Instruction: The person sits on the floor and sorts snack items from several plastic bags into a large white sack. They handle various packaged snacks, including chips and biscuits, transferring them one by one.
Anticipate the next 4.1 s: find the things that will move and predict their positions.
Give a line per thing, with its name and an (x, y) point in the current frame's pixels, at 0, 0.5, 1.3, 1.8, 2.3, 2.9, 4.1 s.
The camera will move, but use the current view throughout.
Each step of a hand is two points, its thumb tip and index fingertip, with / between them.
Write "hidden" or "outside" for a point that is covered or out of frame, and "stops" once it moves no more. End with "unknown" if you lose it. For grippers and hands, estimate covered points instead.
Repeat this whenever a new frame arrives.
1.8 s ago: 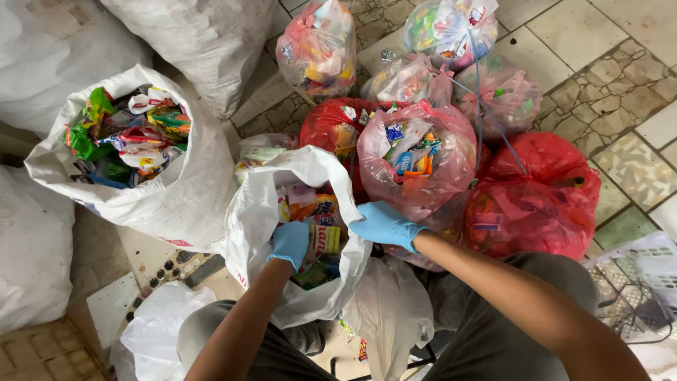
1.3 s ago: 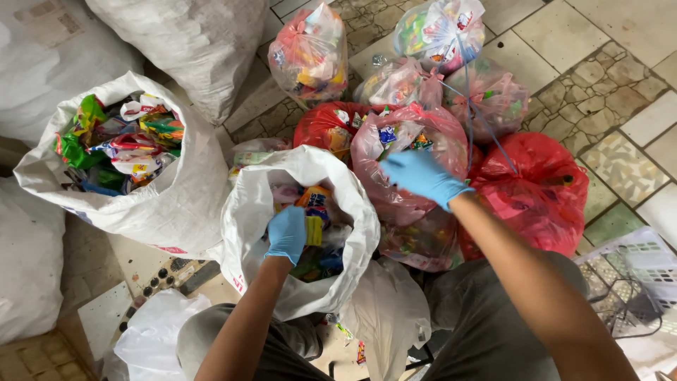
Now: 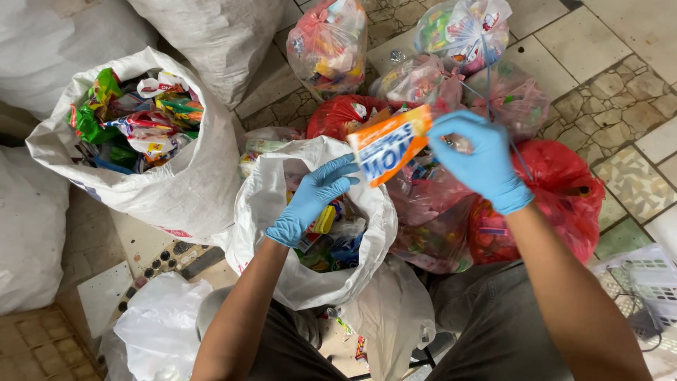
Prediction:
orange wrapper with blue lettering: (390, 145) (323, 205) (335, 214) stops
left hand: (353, 182)/(353, 157) (307, 188)/(309, 177) (325, 252)/(322, 249) (321, 235)/(323, 237) (326, 212)/(333, 199) (327, 209)/(333, 198) (327, 252)/(329, 246)
right hand: (429, 139)/(429, 136) (408, 160)/(403, 157) (396, 200)/(392, 198) (430, 243)/(412, 229) (444, 164)/(440, 164) (443, 168)/(442, 168) (435, 178)/(432, 178)

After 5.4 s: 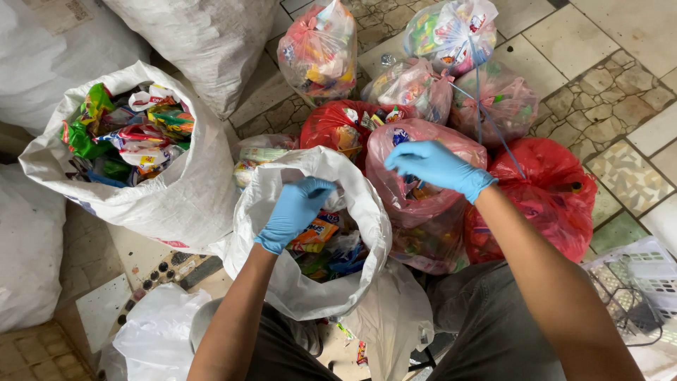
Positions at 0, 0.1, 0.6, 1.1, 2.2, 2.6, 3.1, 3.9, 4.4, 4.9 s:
small blue and white wrapper: hidden hidden hidden (412, 160) (309, 251) stops
small blue and white wrapper: hidden hidden hidden hidden (407, 174) hidden hidden (424, 164) (322, 207) (320, 221)
green and brown wrapper: hidden hidden hidden hidden hidden hidden hidden (401, 172) (401, 172) (411, 158)
left hand: (334, 189)/(341, 186) (329, 203)/(326, 201) (326, 221)/(327, 208) (334, 188)/(333, 185) (317, 210)/(314, 204) (322, 213)/(321, 202) (325, 217)/(325, 206) (333, 203)/(332, 202) (321, 208)/(320, 202) (323, 203)/(315, 201)
right hand: (395, 164)/(385, 164) (407, 159)/(400, 160) (414, 189)/(415, 183) (412, 151)/(407, 138) (417, 179)/(410, 172) (408, 190)/(403, 176) (410, 197)/(400, 182) (422, 145)/(427, 145) (411, 162)/(397, 160) (425, 164)/(416, 160)

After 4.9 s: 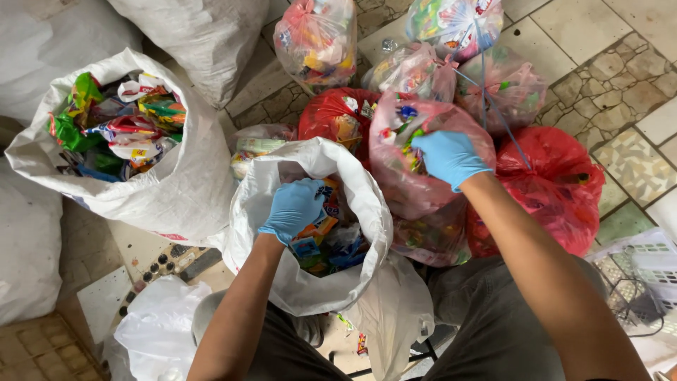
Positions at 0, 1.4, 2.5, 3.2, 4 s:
green and brown wrapper: (413, 148) (333, 223) hidden hidden hidden
green and yellow wrapper: hidden hidden hidden (435, 137) (341, 193)
left hand: (322, 195)/(315, 193) (326, 225)/(329, 223) (343, 244)/(339, 217) (335, 191)/(334, 178) (345, 201)/(341, 198)
right hand: (427, 154)/(418, 150) (419, 180)/(408, 182) (423, 194)/(416, 185) (429, 142)/(433, 138) (376, 166)/(364, 157)

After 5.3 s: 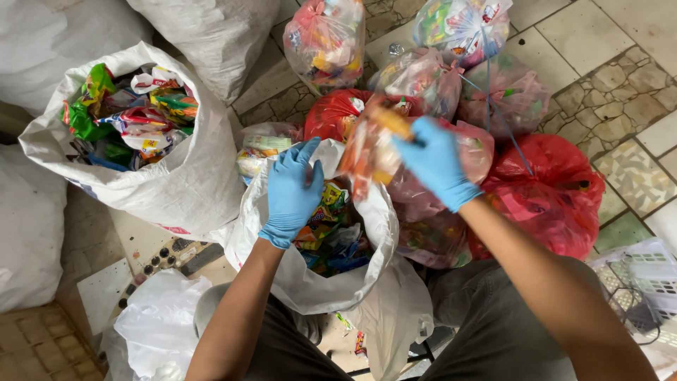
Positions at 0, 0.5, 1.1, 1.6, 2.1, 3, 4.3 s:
white woven sack with rolled rim, partly filled: (317, 226) (311, 230) (315, 226) (315, 226) (315, 226) (315, 226) (294, 243)
clear and orange snack packet: (372, 143) (326, 263) (314, 258) (314, 258) (314, 258) (314, 258) hidden
translucent white wrapper with yellow patch: hidden hidden hidden (423, 149) (441, 143) (449, 107) hidden
left hand: (317, 165)/(319, 141) (335, 247)/(340, 234) (341, 210)/(333, 208) (340, 204)/(334, 201) (335, 195)/(338, 187) (369, 209)/(351, 147) (336, 272)/(332, 244)
right hand: (389, 141)/(405, 140) (368, 222)/(366, 202) (422, 158)/(420, 155) (447, 131)/(456, 131) (472, 116)/(471, 111) (499, 72)/(497, 73) (364, 210)/(365, 204)

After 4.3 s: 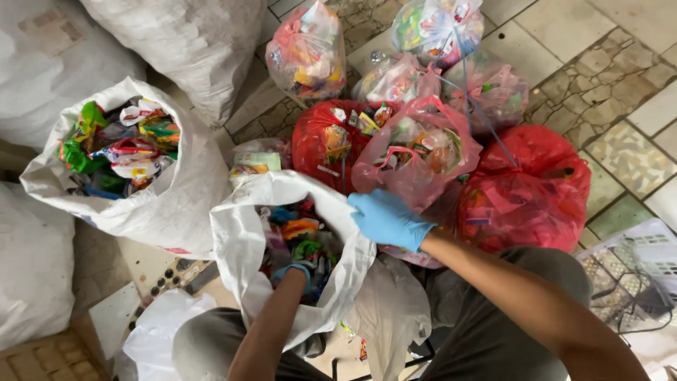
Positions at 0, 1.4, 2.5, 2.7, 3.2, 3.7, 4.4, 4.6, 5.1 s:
white woven sack with rolled rim, partly filled: (293, 254) (304, 223) stops
open pink plastic bag: (416, 155) (421, 165) (425, 171) (418, 170) stops
silvery clear wrapper: hidden hidden (426, 189) (423, 177) (333, 194) (331, 225) stops
left hand: (338, 278)/(333, 252) (326, 199)/(330, 196) (328, 202)/(330, 196) (330, 199)/(331, 192) (324, 181)/(322, 170) (327, 219)/(330, 201) (325, 202)/(327, 195) stops
right hand: (355, 217)/(355, 211) (439, 174)/(449, 173) (439, 180)/(437, 178) (423, 148)/(426, 146) (353, 180)/(353, 173) (412, 182)/(412, 184) (423, 191)/(427, 189) (408, 207)/(419, 204) (418, 161)/(422, 159)

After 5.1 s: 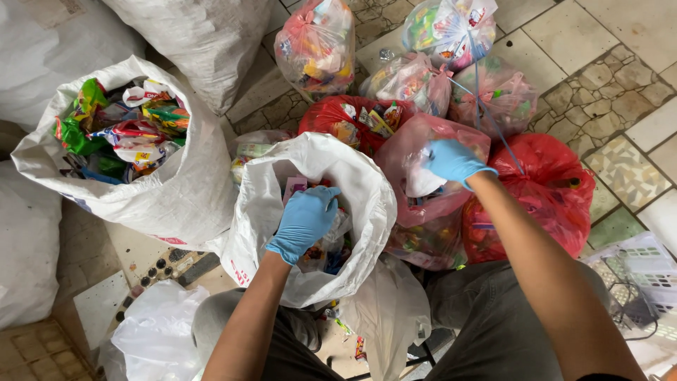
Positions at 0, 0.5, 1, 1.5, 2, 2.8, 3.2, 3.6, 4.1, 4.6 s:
open pink plastic bag: (429, 169) (429, 169) (429, 169) (435, 166) (439, 164) (434, 162) (430, 159) (435, 166) (432, 159) (444, 161)
white wrapper with orange print: (422, 177) (419, 124) hidden hidden hidden hidden hidden hidden hidden hidden
left hand: (334, 202)/(334, 197) (355, 194)/(358, 174) (321, 201)/(320, 197) (322, 201)/(326, 188) (326, 202)/(330, 188) (330, 205)/(333, 193) stops
right hand: (427, 163)/(430, 161) (441, 122)/(437, 101) (414, 160)/(410, 162) (461, 168)/(453, 138) (461, 153)/(464, 147) (464, 146)/(469, 145) (472, 147)/(467, 139) (475, 149)/(472, 151) (468, 130)/(470, 133) (473, 147)/(481, 145)

